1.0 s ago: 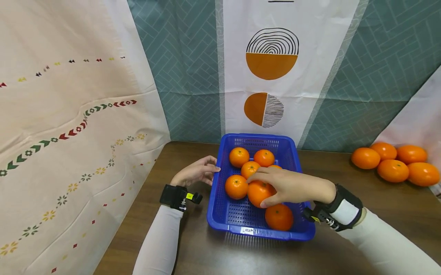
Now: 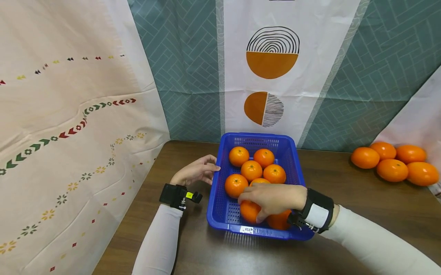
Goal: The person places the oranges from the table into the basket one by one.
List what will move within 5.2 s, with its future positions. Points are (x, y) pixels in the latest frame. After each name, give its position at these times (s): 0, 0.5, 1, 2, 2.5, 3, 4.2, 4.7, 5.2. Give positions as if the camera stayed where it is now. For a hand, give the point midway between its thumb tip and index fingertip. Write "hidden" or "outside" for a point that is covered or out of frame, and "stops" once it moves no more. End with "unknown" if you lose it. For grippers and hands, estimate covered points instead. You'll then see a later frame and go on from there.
right hand: (245, 215) (244, 217) (246, 209) (263, 178) (295, 152) (339, 138) (388, 159) (389, 165) (392, 160)

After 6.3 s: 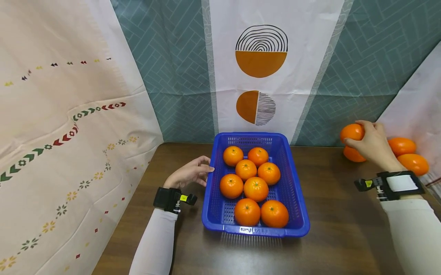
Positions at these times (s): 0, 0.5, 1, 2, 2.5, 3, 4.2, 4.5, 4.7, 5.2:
large orange: (354, 134) (333, 130) (312, 129) (288, 135) (278, 147) (270, 175) (279, 189) stops
right hand: (352, 131) (331, 124) (311, 123) (288, 130) (277, 142) (264, 174) (308, 143) (336, 134) (346, 130) (371, 140)

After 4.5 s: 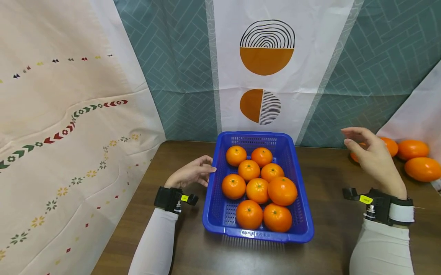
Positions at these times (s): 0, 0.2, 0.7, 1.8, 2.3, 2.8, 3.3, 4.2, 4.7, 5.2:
orange: (363, 153) (363, 153) (363, 153) (367, 155) (367, 154) (368, 152) (365, 139) (316, 127) (283, 133) (271, 143)
right hand: (344, 135) (355, 131) (382, 143) (374, 152) unknown

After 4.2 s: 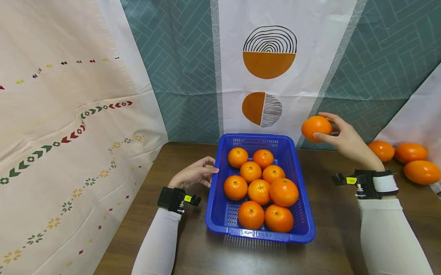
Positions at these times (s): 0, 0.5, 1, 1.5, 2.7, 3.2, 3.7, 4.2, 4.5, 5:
orange: (317, 129) (285, 135) (273, 145) (278, 150) (279, 154) stops
right hand: (317, 124) (283, 131) (269, 141) (272, 149) (282, 137) (310, 134) (347, 134) (380, 140) (386, 145) (381, 150)

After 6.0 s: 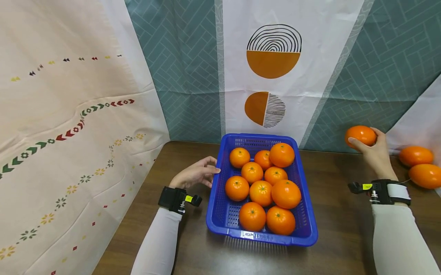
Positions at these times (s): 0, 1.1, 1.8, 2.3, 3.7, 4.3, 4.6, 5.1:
orange: (360, 137) (321, 123) (283, 130) (259, 140) (255, 151) stops
right hand: (361, 134) (323, 119) (281, 126) (254, 141) (258, 129) (357, 119) (410, 135) outside

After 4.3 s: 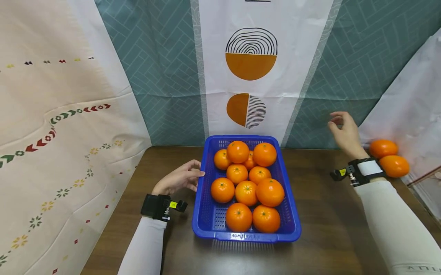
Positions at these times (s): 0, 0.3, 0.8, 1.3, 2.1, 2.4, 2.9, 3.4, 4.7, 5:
orange: (393, 166) (393, 166) (393, 166) (391, 165) (384, 166) (385, 166) (386, 161) (380, 150) (324, 128) (315, 130)
right hand: (330, 117) (375, 130) (407, 149) (402, 157) (385, 160) (384, 159) (386, 155) (381, 146) (326, 121) (316, 123)

